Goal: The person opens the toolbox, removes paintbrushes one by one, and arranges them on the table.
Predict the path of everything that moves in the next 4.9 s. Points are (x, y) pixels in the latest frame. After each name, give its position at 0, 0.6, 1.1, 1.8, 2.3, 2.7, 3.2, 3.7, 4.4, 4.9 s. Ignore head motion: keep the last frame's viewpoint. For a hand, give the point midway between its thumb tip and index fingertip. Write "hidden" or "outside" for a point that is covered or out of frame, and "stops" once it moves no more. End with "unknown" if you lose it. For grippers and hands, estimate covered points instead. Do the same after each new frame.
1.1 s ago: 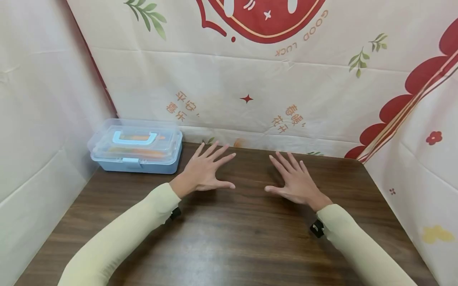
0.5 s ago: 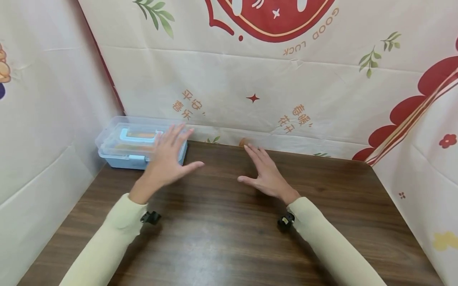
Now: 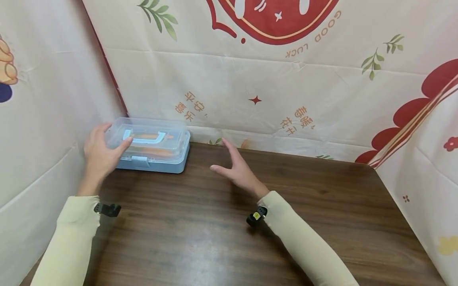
blue toolbox with clear lid: (147, 147) (146, 146) (146, 145) (146, 146) (150, 146) (156, 147) (164, 148) (171, 149) (189, 150) (206, 152)
left hand: (128, 130) (113, 137) (116, 138) (117, 138) (120, 139) (129, 139) (141, 139) (147, 140) (167, 141) (184, 143)
right hand: (223, 151) (198, 156) (187, 152) (188, 148) (192, 149) (198, 150) (208, 151) (214, 151) (230, 155) (246, 157)

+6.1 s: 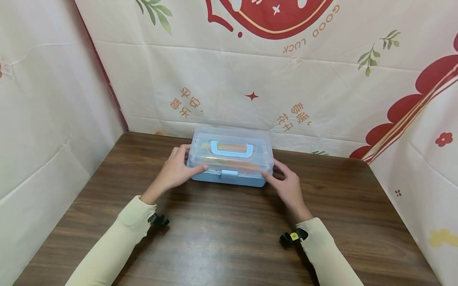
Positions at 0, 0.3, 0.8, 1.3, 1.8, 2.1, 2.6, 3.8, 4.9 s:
blue toolbox with clear lid: (231, 156) (236, 159) (239, 162) (240, 166) (240, 166) (240, 166) (240, 166) (245, 166) (247, 165)
left hand: (207, 156) (211, 159) (213, 163) (211, 167) (210, 166) (210, 166) (212, 165) (218, 165) (220, 164)
right hand: (274, 165) (279, 168) (284, 172) (285, 176) (295, 179) (271, 190) (253, 193) (255, 191) (259, 190)

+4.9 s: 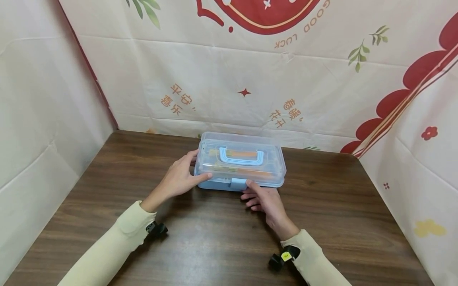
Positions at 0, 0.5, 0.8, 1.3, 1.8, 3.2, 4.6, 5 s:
right hand: (252, 187) (253, 187) (253, 187) (253, 189) (252, 197) (280, 191) (286, 174) (289, 178)

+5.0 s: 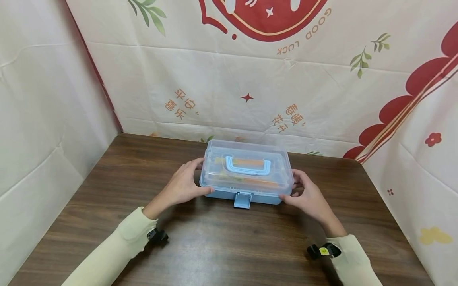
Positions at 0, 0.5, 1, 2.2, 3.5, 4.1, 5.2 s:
left hand: (216, 173) (217, 178) (218, 178) (219, 172) (217, 165) (216, 157) (214, 153)
right hand: (291, 182) (295, 185) (296, 187) (298, 182) (302, 169) (303, 170) (303, 161)

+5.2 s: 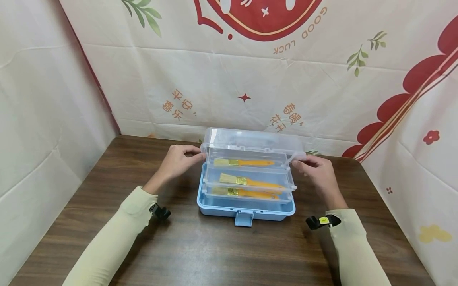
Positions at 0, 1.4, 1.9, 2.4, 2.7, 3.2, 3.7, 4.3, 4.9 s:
left hand: (212, 154) (212, 152) (212, 154) (212, 161) (212, 164) (212, 164) (211, 162) (207, 162) (211, 168)
right hand: (301, 161) (296, 153) (295, 159) (292, 165) (291, 167) (291, 167) (291, 166) (300, 163) (285, 162)

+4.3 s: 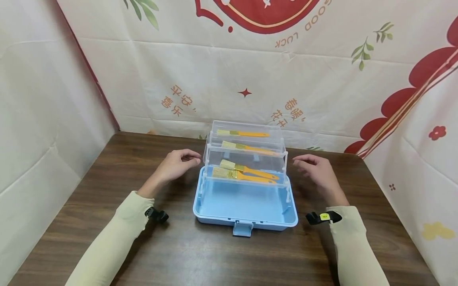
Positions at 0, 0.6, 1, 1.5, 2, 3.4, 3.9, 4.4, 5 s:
paintbrush with orange handle: (248, 170) (248, 170) (248, 170) (248, 170) (244, 170) (246, 168) (248, 159) (256, 151) (273, 143)
left hand: (207, 159) (212, 166) stops
right hand: (302, 160) (287, 159) (269, 170) (267, 171) (261, 171) (260, 171) (265, 163) (272, 156) (285, 150)

